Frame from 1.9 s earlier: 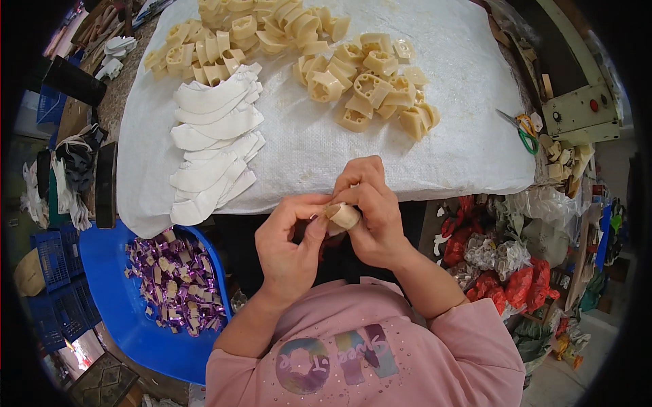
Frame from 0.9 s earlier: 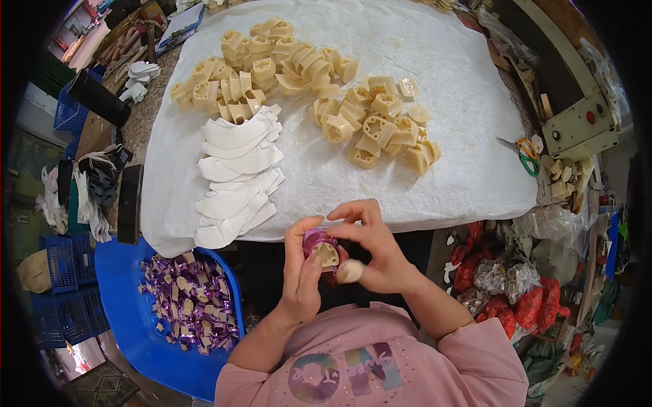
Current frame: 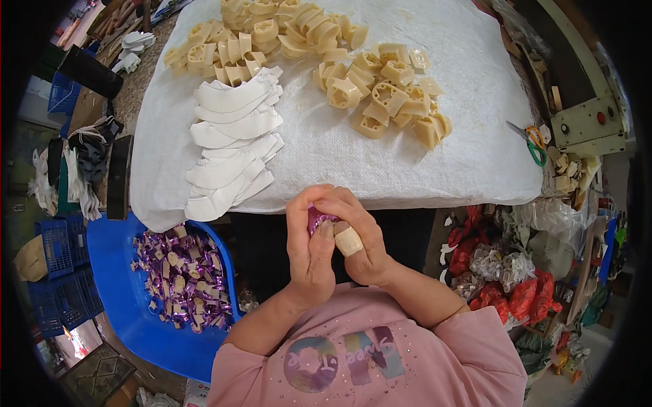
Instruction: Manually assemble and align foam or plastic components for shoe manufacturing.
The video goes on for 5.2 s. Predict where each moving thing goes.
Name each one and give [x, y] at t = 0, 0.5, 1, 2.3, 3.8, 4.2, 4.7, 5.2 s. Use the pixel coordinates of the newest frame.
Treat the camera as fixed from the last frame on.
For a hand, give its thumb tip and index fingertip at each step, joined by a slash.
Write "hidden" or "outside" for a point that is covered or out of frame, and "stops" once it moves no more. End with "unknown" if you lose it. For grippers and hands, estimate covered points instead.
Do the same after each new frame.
beige plastic heel with purple foil cover: [323, 221] [330, 217] [340, 230] [331, 208] [308, 216] [184, 247] hidden hidden
left hand: [322, 225]/[309, 180] [349, 254]/[310, 176] [341, 232]/[338, 201] [330, 219]/[341, 210] [280, 197]/[330, 212] [192, 252]/[174, 233] [206, 225]/[199, 210] [224, 208]/[216, 198]
right hand: [333, 230]/[312, 201] [330, 219]/[336, 203] [345, 208]/[345, 211] [345, 206]/[335, 189] [331, 206]/[322, 199] [288, 195]/[279, 176] [234, 182]/[220, 174] [214, 182]/[202, 175]

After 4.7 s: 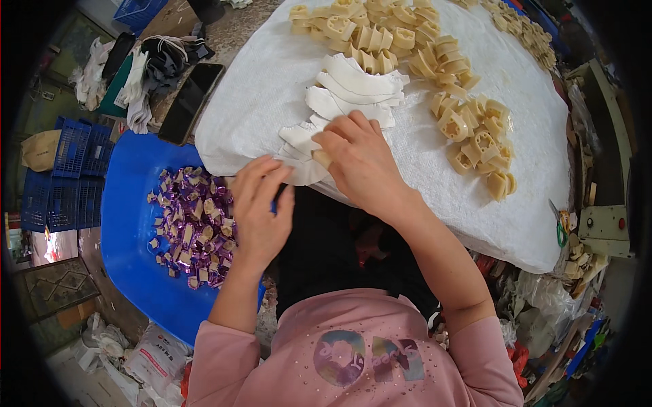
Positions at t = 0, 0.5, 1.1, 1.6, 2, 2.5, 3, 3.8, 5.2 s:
beige plastic heel block: hidden hidden hidden hidden hidden [440, 185] [432, 226] [419, 228] [417, 237]
curved white-backed purple foil strip: hidden [299, 159] [462, 164] [391, 197] [389, 202] [376, 184] [397, 199] [395, 213] [411, 229]
left hand: [279, 188]/[282, 169] [305, 179]/[305, 165] [335, 190]/[334, 159] [391, 194]/[401, 190] [387, 198]/[397, 199] [368, 181]/[382, 166] [393, 198]/[409, 190] [400, 220]/[415, 209] [414, 228]/[414, 221]
right hand: [331, 158]/[321, 144] [304, 149]/[298, 137] [467, 163]/[479, 131] [465, 182]/[468, 166] [455, 182]/[454, 173] [438, 200]/[447, 183] [431, 231]/[452, 215] [420, 227]/[439, 219] [418, 245]/[421, 233]

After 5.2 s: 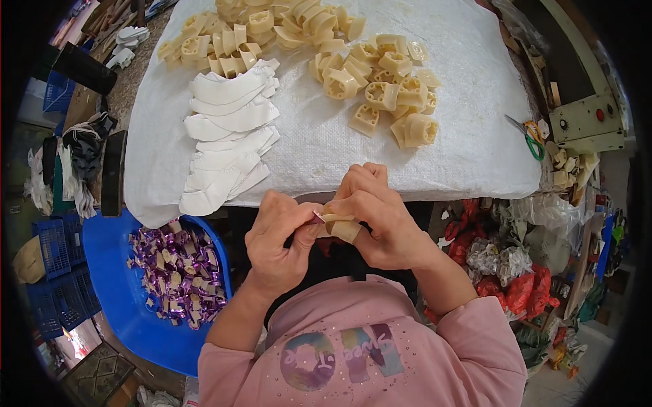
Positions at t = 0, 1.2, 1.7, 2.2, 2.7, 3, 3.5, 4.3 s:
beige plastic heel block: [331, 223] [340, 229] [336, 216] [337, 230] [334, 213] [340, 213] [346, 212] [343, 234]
curved white-backed purple foil strip: [320, 217] [343, 213] [337, 210] [337, 232] [324, 215] [330, 213] [333, 216] [335, 228]
left hand: [321, 216]/[319, 207] [326, 240]/[327, 238] [324, 225]/[325, 226] [331, 235]/[329, 238] [333, 216]/[329, 205] [340, 218]/[333, 209] [342, 232]/[337, 223] [314, 223]/[325, 174]
right hand: [342, 228]/[330, 218] [372, 211]/[353, 204] [350, 219]/[338, 206] [342, 230]/[328, 196] [341, 209]/[340, 197] [346, 211]/[343, 198] [354, 219]/[342, 173] [335, 206]/[324, 208]

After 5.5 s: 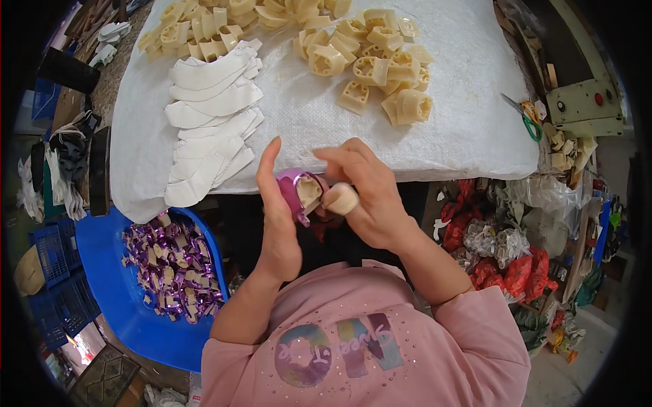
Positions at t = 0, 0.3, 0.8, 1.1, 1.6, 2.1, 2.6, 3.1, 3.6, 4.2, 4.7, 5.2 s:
beige plastic heel block: [304, 192] [316, 192] [321, 201] [325, 206] [313, 196] [300, 202] [224, 206] hidden hidden hidden hidden hidden
curved white-backed purple foil strip: [291, 189] [325, 198] [321, 216] [323, 191] [313, 181] [300, 202] [224, 202] hidden hidden hidden hidden hidden
curved white-backed purple foil strip: hidden hidden hidden hidden hidden hidden hidden hidden [202, 182] [201, 177] [212, 142] [318, 59]
left hand: [259, 192]/[295, 144] [335, 212]/[310, 166] [330, 209]/[320, 178] [343, 209]/[315, 189] [327, 190]/[298, 184] [310, 214]/[306, 191] [223, 219]/[213, 207] [145, 253]/[129, 245] [199, 189]/[196, 186] [196, 186]/[199, 189] [196, 185]/[197, 188] [193, 191]/[206, 187]
right hand: [320, 189]/[317, 155] [334, 188]/[326, 175] [332, 183]/[328, 180] [344, 180]/[324, 184] [327, 177]/[307, 171] [314, 208]/[296, 174] [259, 210]/[252, 184] [216, 195]/[211, 188] [219, 180]/[210, 180] [217, 176]/[204, 167] [233, 121]/[232, 113] [334, 70]/[335, 67]

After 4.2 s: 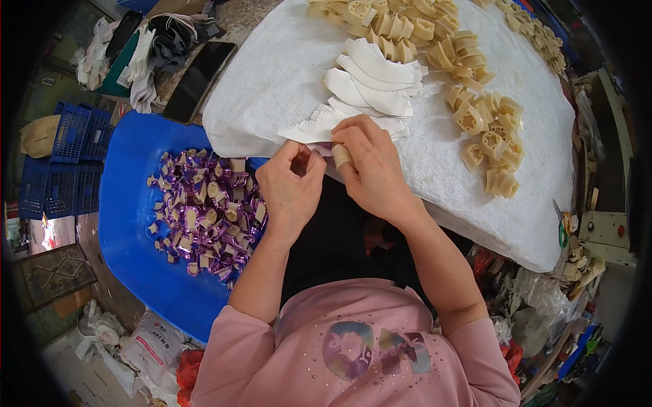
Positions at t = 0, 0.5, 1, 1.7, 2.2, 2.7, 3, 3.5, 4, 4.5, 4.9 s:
curved white-backed purple foil strip: [324, 149] [351, 125] [473, 118] [415, 182] [482, 193] [490, 211] [482, 191] [459, 163] [456, 153] [459, 152] [452, 131]
beige plastic heel block: hidden hidden hidden hidden hidden [505, 191] [517, 199] [464, 202] [470, 194] [477, 190] [452, 184]
beige plastic heel block: hidden hidden hidden hidden hidden hidden [509, 193] [455, 197] [453, 187] [452, 165] [438, 150]
left hand: [312, 153]/[311, 157] [312, 152]/[309, 155] [301, 155]/[311, 158] [413, 179]/[429, 179] [479, 192]/[484, 188] [485, 215]/[496, 204] [479, 201]/[487, 189] [457, 170]/[467, 179] [455, 156]/[456, 173] [457, 149]/[453, 150] [447, 138]/[441, 131]
right hand: [341, 156]/[337, 141] [381, 120]/[380, 112] [480, 133]/[480, 131] [488, 202]/[509, 190] [496, 208]/[501, 188] [502, 202]/[519, 192] [508, 208]/[530, 205] [452, 217]/[479, 199] [467, 209]/[483, 191] [480, 200]/[486, 191] [457, 199]/[460, 183]

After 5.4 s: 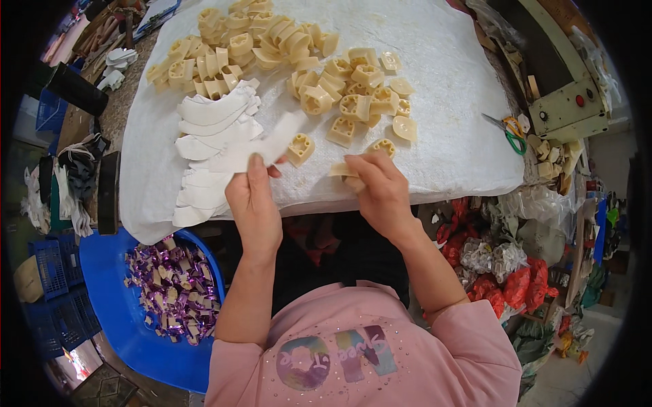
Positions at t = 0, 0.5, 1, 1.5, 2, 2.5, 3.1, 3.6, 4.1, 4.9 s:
curved white-backed purple foil strip: [265, 149] [278, 217] [281, 222] [290, 212] [308, 221] [314, 227] [284, 221] [330, 213] [322, 214] [301, 222]
beige plastic heel block: [343, 170] [316, 231] [315, 229] [312, 211] [318, 211] [325, 231] [297, 218] [320, 236] [317, 220] [318, 223]
left hand: [256, 159]/[270, 147] [280, 223]/[298, 198] [283, 229]/[303, 203] [282, 218]/[288, 202] [305, 225]/[305, 209] [322, 229]/[312, 221] [299, 231]/[295, 228] [313, 242]/[307, 244] [310, 231]/[309, 230] [311, 227]/[304, 215]
right hand: [355, 185]/[345, 161] [322, 223]/[326, 215] [322, 224]/[320, 215] [332, 222]/[325, 213] [338, 226]/[330, 222] [332, 237]/[327, 229] [314, 244]/[314, 223] [352, 209]/[336, 205] [337, 220]/[320, 213] [330, 204]/[320, 183]

